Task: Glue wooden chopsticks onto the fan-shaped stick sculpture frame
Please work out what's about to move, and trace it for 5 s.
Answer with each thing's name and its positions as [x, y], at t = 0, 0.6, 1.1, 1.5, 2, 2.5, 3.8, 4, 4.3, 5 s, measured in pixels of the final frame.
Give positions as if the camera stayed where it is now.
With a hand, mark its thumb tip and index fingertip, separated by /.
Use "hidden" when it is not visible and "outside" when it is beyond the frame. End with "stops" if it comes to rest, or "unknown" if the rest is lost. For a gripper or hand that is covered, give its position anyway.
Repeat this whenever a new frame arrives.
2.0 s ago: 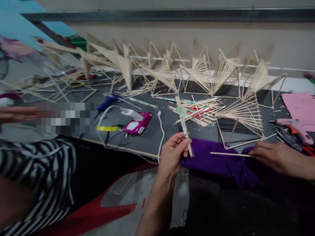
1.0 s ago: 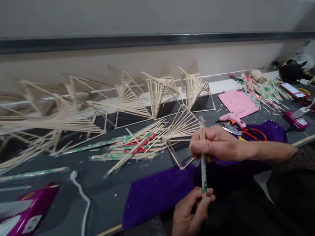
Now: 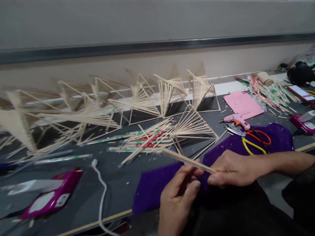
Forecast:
clear green-printed chopstick wrapper: hidden hidden [221, 189] [233, 210] hidden hidden hidden hidden hidden hidden
wooden chopstick: [190, 161] [185, 171] [133, 187] [166, 175] [173, 173] [184, 156] [189, 123] [187, 133] [188, 135] [190, 138]
wooden chopstick: [189, 163] [184, 174] [132, 190] [165, 178] [172, 175] [159, 180] [142, 152] [140, 148] [144, 146] [150, 147]
left hand: [199, 179]/[198, 166] [180, 167]/[190, 169] [97, 189]/[112, 186] [151, 164]/[156, 168] [161, 165]/[170, 163] [144, 175]/[156, 171] unknown
right hand: [208, 187]/[224, 190] [202, 190]/[222, 195] [227, 198]/[228, 196] [208, 178]/[209, 183] [204, 187]/[204, 187] [210, 165]/[215, 168] [210, 129]/[208, 131] [209, 131]/[205, 134] [208, 133]/[206, 137] [209, 136]/[208, 140]

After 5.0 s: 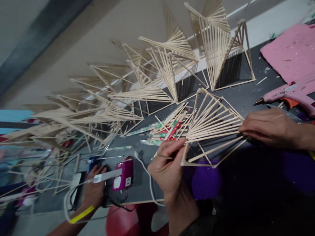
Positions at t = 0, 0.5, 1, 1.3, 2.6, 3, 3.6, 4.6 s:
yellow and red scissors: [312, 153] [312, 153] [312, 153] [312, 153] [312, 153] [312, 153] [312, 153] outside
wooden chopstick: [214, 136] [212, 136] [217, 135] [217, 134] [216, 134] [234, 215] outside [269, 162]
wooden chopstick: [165, 157] [167, 157] [171, 155] [172, 155] [174, 156] [199, 168] [250, 194] [265, 146]
right hand: [244, 133]/[241, 136] [245, 131]/[243, 133] [256, 129]/[255, 130] [255, 127]/[253, 132] [255, 124]/[256, 127] [267, 151]/[264, 155] [286, 197]/[270, 187] outside

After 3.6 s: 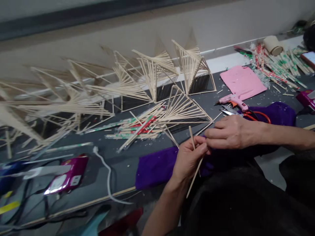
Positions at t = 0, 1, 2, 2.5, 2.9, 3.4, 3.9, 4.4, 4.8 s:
yellow and red scissors: [245, 116] [248, 115] [245, 124] [237, 126] [237, 125] [238, 121] [242, 121] [239, 122] [239, 123]
wooden chopstick: [196, 172] [209, 129] [205, 115] [203, 117] [208, 117] [212, 112] [219, 111] [217, 112] [217, 113]
wooden chopstick: [194, 146] [206, 120] [190, 115] [194, 115] [197, 115] [199, 114] [207, 116] [210, 117] [209, 114]
left hand: [212, 144]/[206, 147] [219, 107]/[216, 110] [210, 111]/[207, 113] [213, 117]/[211, 118] [214, 119]/[212, 119] [214, 115]/[215, 112] [215, 117]/[220, 117] [215, 117]/[221, 120] [217, 119]/[219, 121]
right hand: [212, 143]/[208, 143] [250, 124]/[244, 107] [242, 139]/[235, 120] [235, 141]/[228, 121] [238, 127]/[224, 121] [235, 126]/[229, 121] [234, 131]/[229, 115] [236, 128]/[226, 120] [236, 127]/[227, 120]

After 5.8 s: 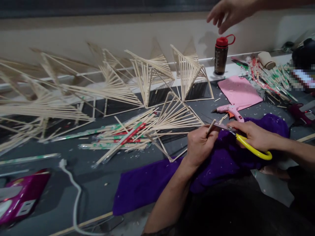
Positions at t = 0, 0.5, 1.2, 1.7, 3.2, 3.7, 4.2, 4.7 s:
yellow and red scissors: [239, 137] [238, 135] [238, 137] [237, 136] [235, 139] [231, 142] [236, 138] [239, 137]
wooden chopstick: [210, 128] [209, 127] [212, 128] [211, 126] [215, 127] [218, 126] [213, 126] [215, 127]
left hand: [215, 130]/[219, 136] [214, 129]/[219, 132] [214, 131]/[220, 134] [215, 130]/[219, 132] [215, 132]/[219, 139] [219, 130]/[218, 143] [217, 132]/[219, 136] [216, 131]/[221, 136]
right hand: [237, 140]/[224, 132] [230, 145]/[225, 131] [236, 143]/[226, 136] [229, 146]/[224, 132] [230, 148]/[225, 134] [230, 148]/[224, 136] [236, 142]/[225, 135] [230, 149]/[226, 133]

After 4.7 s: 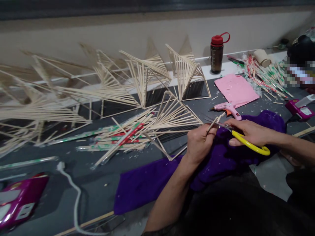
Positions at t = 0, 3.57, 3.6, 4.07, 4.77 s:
yellow and red scissors: [235, 133] [223, 154] stops
wooden chopstick: [218, 119] [210, 152] [205, 150] [197, 149] [164, 129]
wooden chopstick: [212, 125] [176, 182] [175, 182] [168, 194] [115, 156]
left hand: [213, 129]/[218, 134] [184, 175]/[190, 179] [182, 174]/[188, 179] [179, 168]/[183, 178] [145, 141]/[139, 132]

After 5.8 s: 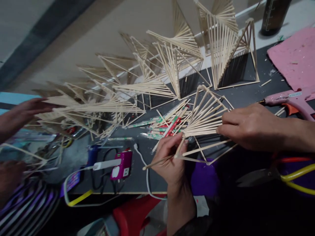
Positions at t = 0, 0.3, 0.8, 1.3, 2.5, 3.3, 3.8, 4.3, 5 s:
wooden chopstick: [203, 134] [205, 135] [205, 133] [205, 134] [204, 135] [204, 134] [203, 134] [204, 134] [211, 132]
wooden chopstick: [160, 162] [166, 161] [164, 161] [164, 162] [169, 160] [167, 160] [166, 159] [169, 156] [167, 154]
right hand: [228, 128]/[229, 135] [227, 130]/[226, 135] [226, 127]/[227, 132] [225, 128]/[225, 132] [226, 132]/[224, 135] [224, 131]/[222, 134] [224, 132]/[223, 135] [227, 132]/[225, 135] [248, 124]/[249, 126]

